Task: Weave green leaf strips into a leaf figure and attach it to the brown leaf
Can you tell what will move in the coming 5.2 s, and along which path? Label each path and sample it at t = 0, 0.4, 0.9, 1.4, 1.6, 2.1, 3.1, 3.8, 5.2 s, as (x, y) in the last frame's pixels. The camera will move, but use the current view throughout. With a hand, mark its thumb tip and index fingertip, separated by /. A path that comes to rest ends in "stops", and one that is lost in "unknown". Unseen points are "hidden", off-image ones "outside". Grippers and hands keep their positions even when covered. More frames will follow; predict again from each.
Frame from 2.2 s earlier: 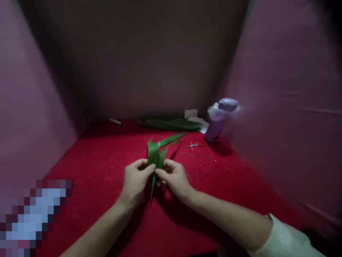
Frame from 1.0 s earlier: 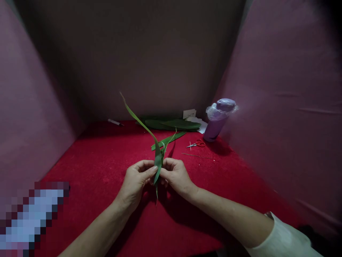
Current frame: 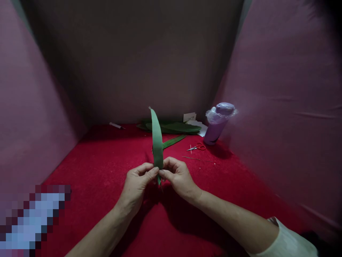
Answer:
split green leaf figure: (158, 160) (159, 159) (164, 156) (159, 161) (158, 161) (157, 161) (158, 163) (155, 162) (158, 173)
red-handled scissors: (196, 148) (196, 148) (196, 148) (196, 148) (196, 148) (196, 148) (196, 148) (196, 147) (181, 172)
left hand: (159, 169)/(161, 167) (161, 170)/(162, 169) (163, 172)/(163, 174) (161, 170)/(161, 170) (159, 171)/(159, 169) (159, 169)/(160, 168) (158, 167)/(159, 168) (156, 166)/(157, 164) (156, 172)/(158, 173)
right hand: (157, 171)/(161, 171) (158, 171)/(165, 169) (171, 152)/(175, 150) (176, 154)/(179, 155) (175, 155)/(175, 154) (171, 152)/(170, 155) (162, 165)/(162, 166) (204, 146)/(200, 146) (195, 178)/(183, 176)

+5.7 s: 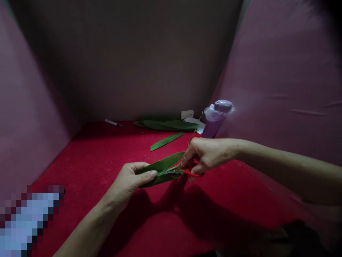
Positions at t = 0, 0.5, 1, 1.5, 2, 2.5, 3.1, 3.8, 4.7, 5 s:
split green leaf figure: (160, 172) (162, 175) (162, 175) (163, 176) (162, 174) (163, 176) (163, 176) (162, 177) (159, 168) (137, 153)
red-handled scissors: (179, 171) (179, 173) (179, 173) (181, 172) (191, 170) (187, 172) (182, 172) (185, 172) (197, 150) (223, 124)
left hand: (158, 172)/(160, 173) (159, 176)/(159, 178) (159, 176)/(157, 180) (160, 176)/(158, 180) (159, 174)/(161, 175) (160, 177)/(160, 179) (161, 178)/(155, 180) (160, 176)/(154, 179) (155, 168)/(152, 171) (138, 157)/(136, 154)
right hand: (195, 172)/(184, 175) (197, 174)/(183, 174) (196, 175)/(182, 174) (196, 172)/(183, 175) (210, 173)/(198, 173) (205, 176)/(194, 176) (199, 173)/(186, 174) (199, 173)/(186, 176) (209, 147)/(205, 150) (218, 128)/(215, 133)

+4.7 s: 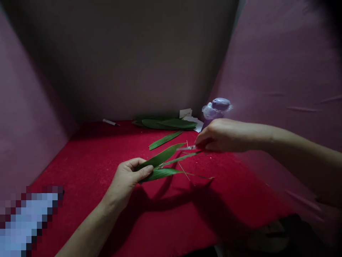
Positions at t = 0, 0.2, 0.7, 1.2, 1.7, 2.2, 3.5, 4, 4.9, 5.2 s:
split green leaf figure: (157, 166) (135, 152) (143, 158) (151, 160) (155, 166) (157, 166) (155, 163) (156, 163) (161, 168) (162, 168)
red-handled scissors: (194, 148) (221, 122) (186, 155) (188, 156) (192, 158) stops
left hand: (153, 167)/(150, 170) (136, 156)/(134, 153) (146, 162)/(142, 154) (154, 167)/(149, 159) (156, 165)/(156, 157) (161, 170)/(161, 164) (155, 164)/(161, 167) (161, 170)/(161, 163) (168, 178)/(167, 173) (170, 178)/(168, 173)
right hand: (206, 145)/(202, 148) (215, 126)/(213, 131) (192, 155)/(192, 158) (163, 160)/(161, 154) (159, 168)/(161, 166) (168, 153)/(171, 153) (167, 167)/(156, 165) (168, 165)/(158, 160) (167, 160)/(171, 167) (168, 160)/(172, 168)

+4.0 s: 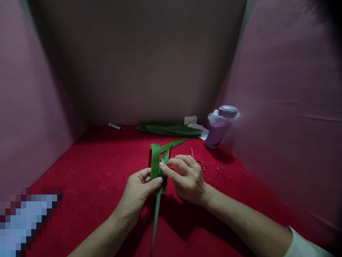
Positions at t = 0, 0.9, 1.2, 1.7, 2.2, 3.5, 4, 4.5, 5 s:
split green leaf figure: (159, 170) (165, 175) (166, 176) (166, 176) (158, 168) (165, 172) stops
left hand: (165, 178)/(164, 170) (173, 187)/(171, 182) (174, 188)/(172, 181) (174, 187)/(172, 182) (164, 176)/(164, 169) (170, 180)/(170, 178) (171, 181)/(170, 178) (171, 182)/(170, 180) (173, 184)/(171, 179)
right hand: (172, 173)/(161, 167) (172, 167)/(175, 175) (172, 167)/(176, 176) (172, 166)/(176, 175) (166, 171)/(169, 171) (165, 173)/(163, 171) (165, 172)/(163, 171) (166, 172)/(164, 173) (166, 172)/(164, 174)

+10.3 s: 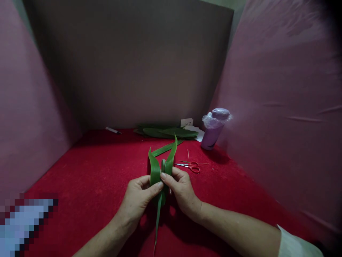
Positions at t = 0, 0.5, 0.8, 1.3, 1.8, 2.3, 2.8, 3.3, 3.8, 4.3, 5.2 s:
split green leaf figure: (161, 173) (161, 173) (161, 174) (160, 174) (160, 173) (160, 173) (158, 174) (156, 172) (150, 169) (148, 167) (158, 168)
left hand: (166, 183)/(166, 182) (167, 182)/(167, 181) (165, 183)/(166, 179) (164, 182)/(166, 182) (163, 182)/(165, 180) (162, 181)/(163, 180) (161, 181)/(160, 181) (159, 178)/(158, 179) (153, 175)/(154, 175) (151, 172)/(151, 171) (155, 174)/(152, 172)
right hand: (163, 175)/(161, 177) (163, 174)/(160, 177) (162, 175)/(159, 177) (162, 175)/(159, 178) (161, 176)/(159, 174) (168, 165)/(169, 168) (167, 170)/(168, 174) (167, 166)/(165, 167) (152, 175)/(156, 179) (149, 169)/(152, 174) (158, 166)/(160, 172)

